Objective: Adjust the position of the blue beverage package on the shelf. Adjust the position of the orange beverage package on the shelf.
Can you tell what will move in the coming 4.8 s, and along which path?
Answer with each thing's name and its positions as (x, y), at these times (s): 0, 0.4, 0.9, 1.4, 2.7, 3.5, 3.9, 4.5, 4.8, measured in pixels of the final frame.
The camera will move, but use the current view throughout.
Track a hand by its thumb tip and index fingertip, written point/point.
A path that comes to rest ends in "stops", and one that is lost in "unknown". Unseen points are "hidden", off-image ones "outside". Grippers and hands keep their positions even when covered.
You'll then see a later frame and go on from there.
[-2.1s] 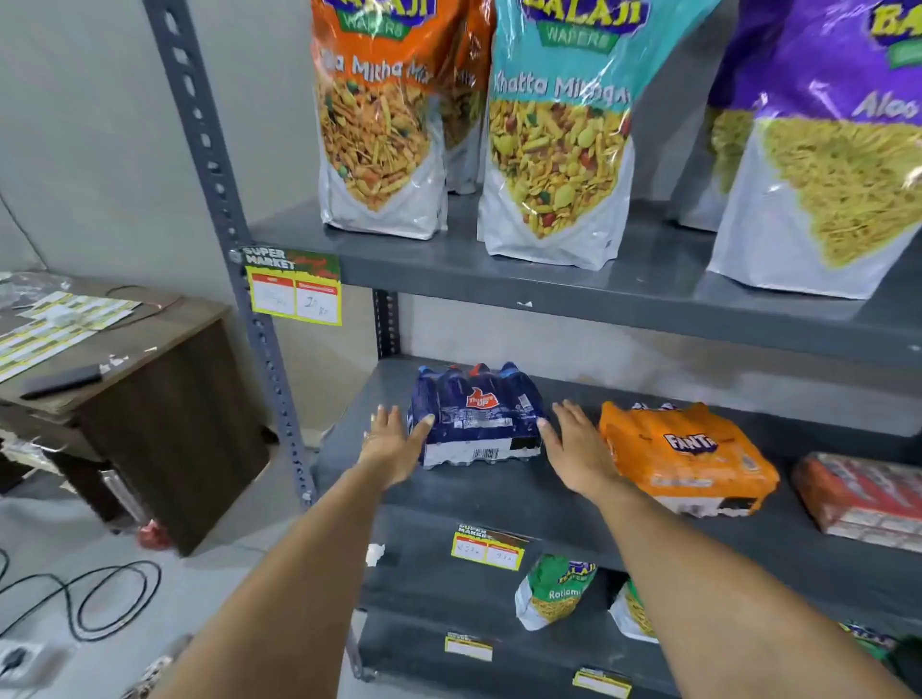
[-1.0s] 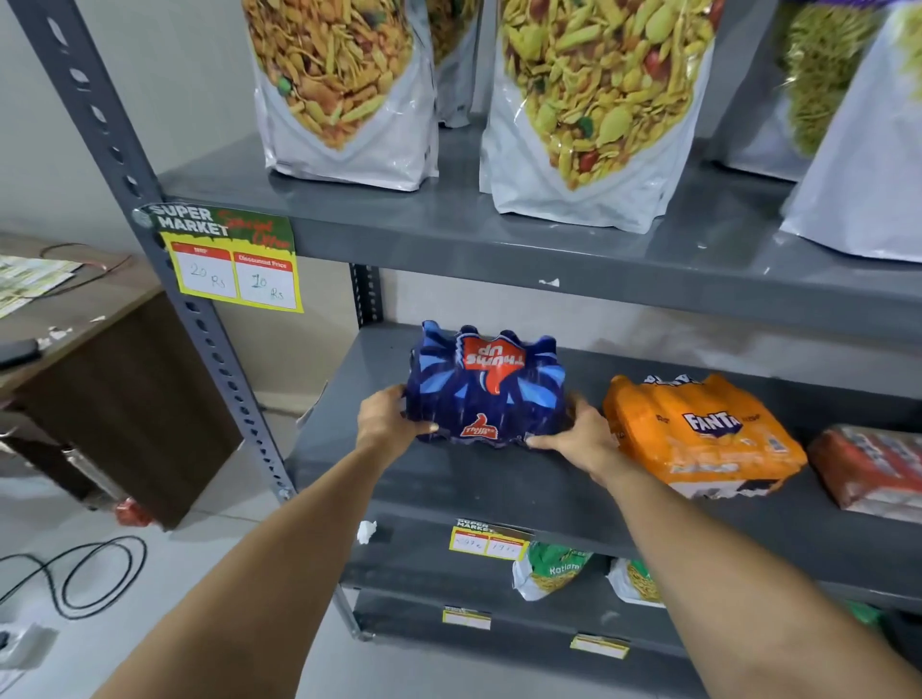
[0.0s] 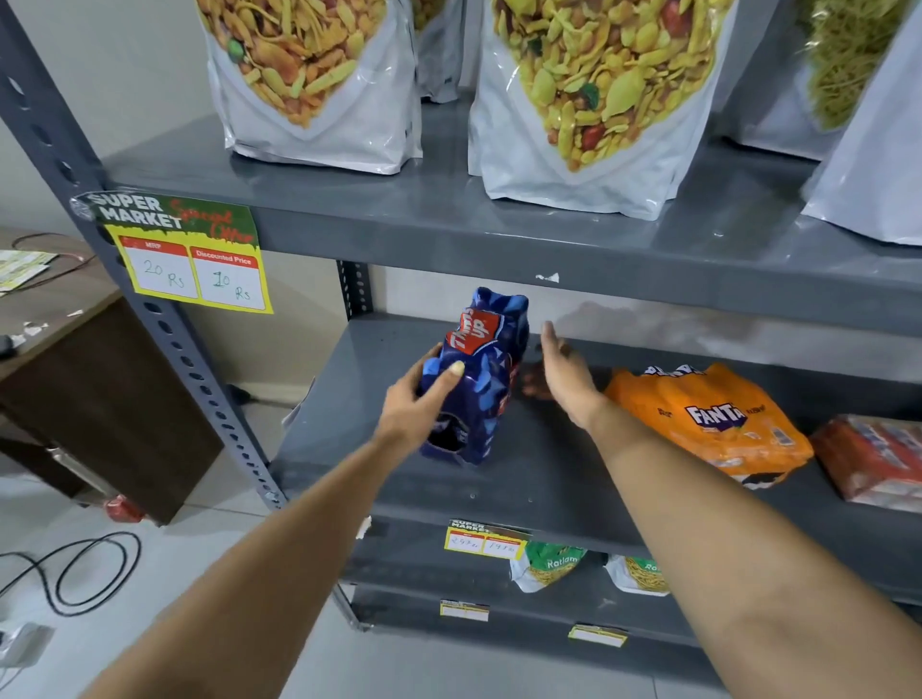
blue Thums Up bottle pack: (477, 375) (456, 369) (445, 410) (445, 419) stops
orange Fanta bottle pack: (712, 422) (712, 422) (712, 422) (712, 422) (712, 420) (736, 430) (693, 417) (751, 477) (758, 481)
left hand: (456, 366)/(448, 353) (401, 320)/(406, 331) (387, 349)/(394, 357) (410, 356)/(401, 331) (670, 461)/(637, 457) (749, 418)/(679, 393) (652, 363)/(611, 371) (693, 405)/(649, 410) (684, 402)/(646, 412)
right hand: (541, 318)/(533, 348) (506, 325)/(512, 337) (493, 387)/(515, 391) (591, 410)/(598, 396) (787, 473)/(788, 436) (776, 413)/(741, 445) (760, 355)/(734, 375) (851, 444)/(818, 443) (849, 445)/(823, 450)

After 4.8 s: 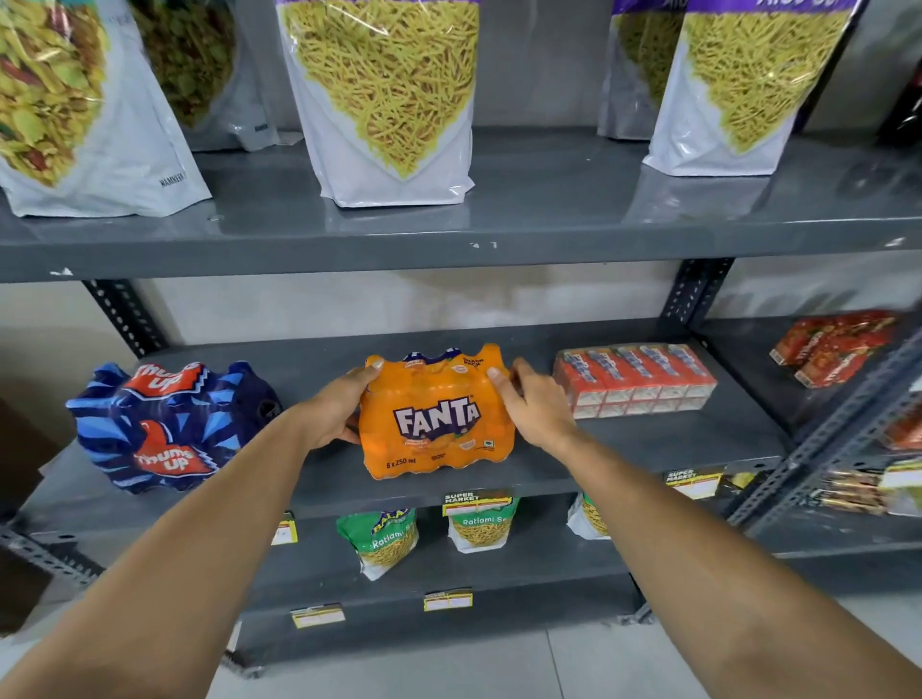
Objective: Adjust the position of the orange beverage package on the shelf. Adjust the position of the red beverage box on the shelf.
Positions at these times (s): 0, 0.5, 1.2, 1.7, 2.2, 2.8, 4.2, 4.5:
orange Fanta bottle pack: (435, 414) (454, 405) stops
red Maaza juice carton pack: (634, 379) (626, 381) (630, 376) (631, 375) (634, 373) (600, 367) (667, 404) (667, 405)
left hand: (381, 364)/(378, 381) (510, 334)/(472, 350) (592, 380)/(581, 377) (583, 383)/(580, 394) (693, 400)/(639, 373) (555, 350)/(561, 358) (608, 372)/(611, 384) (611, 372)/(611, 384)
right hand: (488, 369)/(502, 380) (630, 364)/(640, 357) (681, 387)/(699, 371) (726, 353)/(700, 368) (703, 362)/(693, 395) (652, 332)/(659, 337) (741, 383)/(746, 390) (742, 385)/(747, 392)

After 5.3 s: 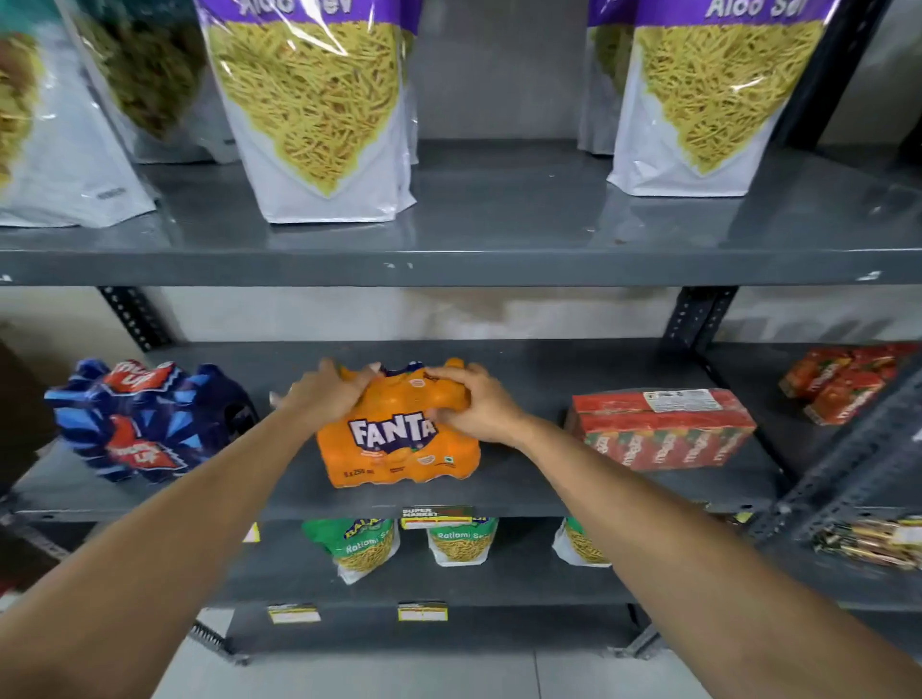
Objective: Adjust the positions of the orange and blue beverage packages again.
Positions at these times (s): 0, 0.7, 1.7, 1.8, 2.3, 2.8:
blue Thums Up bottle pack: (148, 419) (148, 419) (110, 429) (113, 431) (188, 431) (174, 439)
orange Fanta bottle pack: (396, 427) (463, 422) (445, 424) stops
left hand: (377, 366)/(337, 372) (429, 361)/(419, 398) (73, 392)/(79, 422) (79, 390)/(81, 421) (163, 393)/(144, 426) (146, 409)/(133, 410)
right hand: (426, 422)/(427, 373) (499, 409)/(498, 368) (180, 407)/(192, 374) (188, 407)/(202, 375) (282, 406)/(289, 374) (260, 421)/(284, 379)

